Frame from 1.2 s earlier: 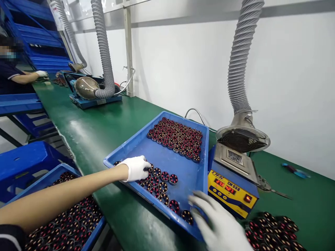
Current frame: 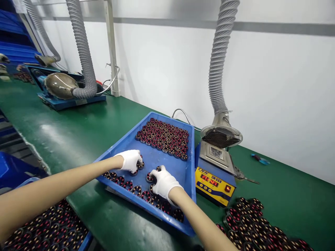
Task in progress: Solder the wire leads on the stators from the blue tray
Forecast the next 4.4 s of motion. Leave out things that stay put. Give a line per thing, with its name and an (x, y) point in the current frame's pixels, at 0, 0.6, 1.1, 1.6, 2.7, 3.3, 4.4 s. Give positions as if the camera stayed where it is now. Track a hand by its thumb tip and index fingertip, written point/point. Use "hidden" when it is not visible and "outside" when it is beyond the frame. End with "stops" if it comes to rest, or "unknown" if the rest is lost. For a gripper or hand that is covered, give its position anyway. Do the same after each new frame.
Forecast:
handful of red and black stators: (138, 166) outside outside hidden hidden hidden hidden
handful of red and black stators: (153, 178) (188, 178) hidden hidden hidden hidden hidden
handful of red and black stators: (116, 179) (116, 179) (116, 179) (116, 179) (127, 179) (137, 178) (144, 173)
handful of red and black stators: (163, 206) (163, 206) (163, 206) (163, 206) (162, 194) (151, 186) (155, 183)
left hand: (138, 169)/(140, 165) outside outside (123, 172)/(124, 165) (130, 177)/(129, 169) (134, 188)/(137, 165) (138, 185)/(147, 171)
right hand: (151, 187)/(150, 176) (185, 176)/(184, 166) unknown

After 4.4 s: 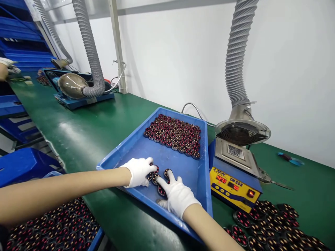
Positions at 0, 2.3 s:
handful of red and black stators: (152, 172) outside
handful of red and black stators: (164, 183) outside
left hand: (147, 184)/(155, 170) outside
right hand: (158, 205)/(155, 178) outside

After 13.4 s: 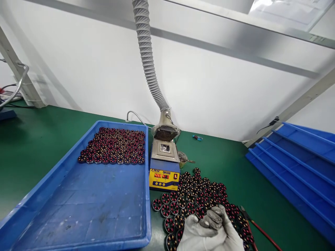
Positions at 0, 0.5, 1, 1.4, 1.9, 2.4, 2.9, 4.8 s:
right hand: (220, 211)/(216, 213) (216, 209)/(211, 209) (212, 183)/(206, 185) (260, 175)/(249, 180) (277, 186)/(268, 195) (243, 177)/(235, 174) (153, 195)/(149, 200) outside/(177, 227)

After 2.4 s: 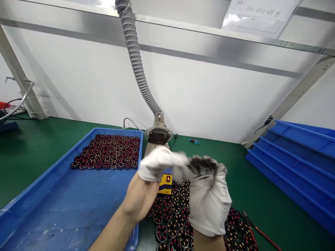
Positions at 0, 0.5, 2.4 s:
left hand: (159, 163)/(169, 164) (145, 147)/(149, 149) (133, 146)/(136, 133)
right hand: (218, 164)/(213, 163) (135, 190)/(130, 194) (159, 249)/(156, 222)

